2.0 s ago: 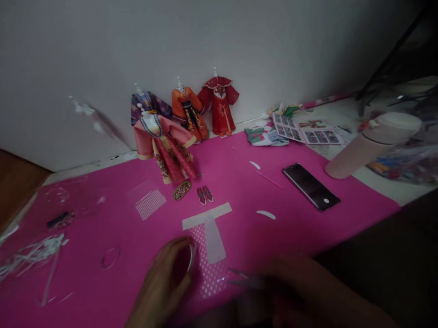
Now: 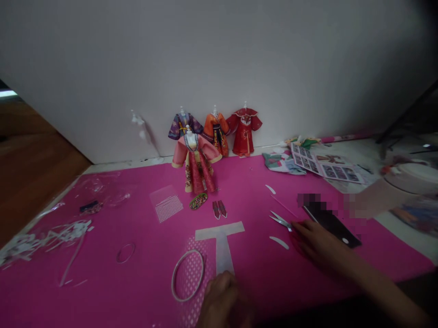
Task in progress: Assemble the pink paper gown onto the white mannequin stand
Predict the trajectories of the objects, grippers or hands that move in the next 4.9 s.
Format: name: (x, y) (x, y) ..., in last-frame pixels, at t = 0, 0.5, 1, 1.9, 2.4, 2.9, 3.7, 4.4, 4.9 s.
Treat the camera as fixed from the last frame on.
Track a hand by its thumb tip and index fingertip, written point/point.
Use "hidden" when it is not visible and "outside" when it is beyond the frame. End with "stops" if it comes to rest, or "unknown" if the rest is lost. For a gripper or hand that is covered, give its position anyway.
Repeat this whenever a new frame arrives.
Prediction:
right hand: (297, 237)/(289, 230) (285, 269)/(280, 276) (264, 299)/(253, 297) (246, 239)/(246, 244) (235, 226)/(233, 230) (235, 226)/(234, 230) (236, 226)/(234, 229) (234, 226)/(235, 224) (234, 225)/(234, 226)

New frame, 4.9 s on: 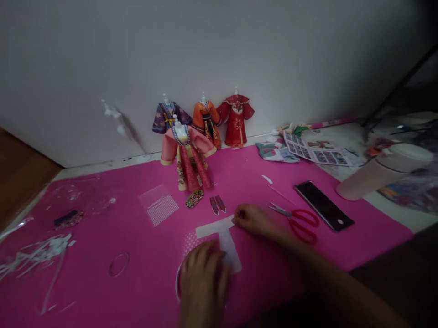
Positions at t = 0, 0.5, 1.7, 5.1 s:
red-handled scissors: (289, 216) (288, 215) hidden (326, 292)
thin white tape roll: (183, 278) (193, 277) (239, 293) (154, 267)
left hand: (223, 264)/(226, 254) (192, 289)/(195, 262) (242, 321)/(237, 267) (296, 269)/(296, 288)
right hand: (235, 219)/(235, 220) (292, 221)/(286, 217) unknown

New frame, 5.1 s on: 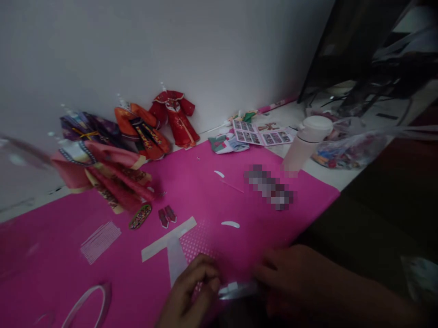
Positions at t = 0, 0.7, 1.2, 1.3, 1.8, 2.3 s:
red-handled scissors: (252, 288) (240, 232) (228, 204) (226, 204) (220, 210) (220, 210)
small white tape piece: (231, 287) (203, 284) (185, 282) (182, 282) (176, 290) (170, 293)
left hand: (221, 277)/(222, 296) (193, 280)/(195, 285) unknown
right hand: (271, 299)/(269, 294) (246, 245)/(247, 236) (234, 210)/(232, 206) (234, 209)/(230, 206) (187, 278)/(183, 282) (184, 283)/(179, 290)

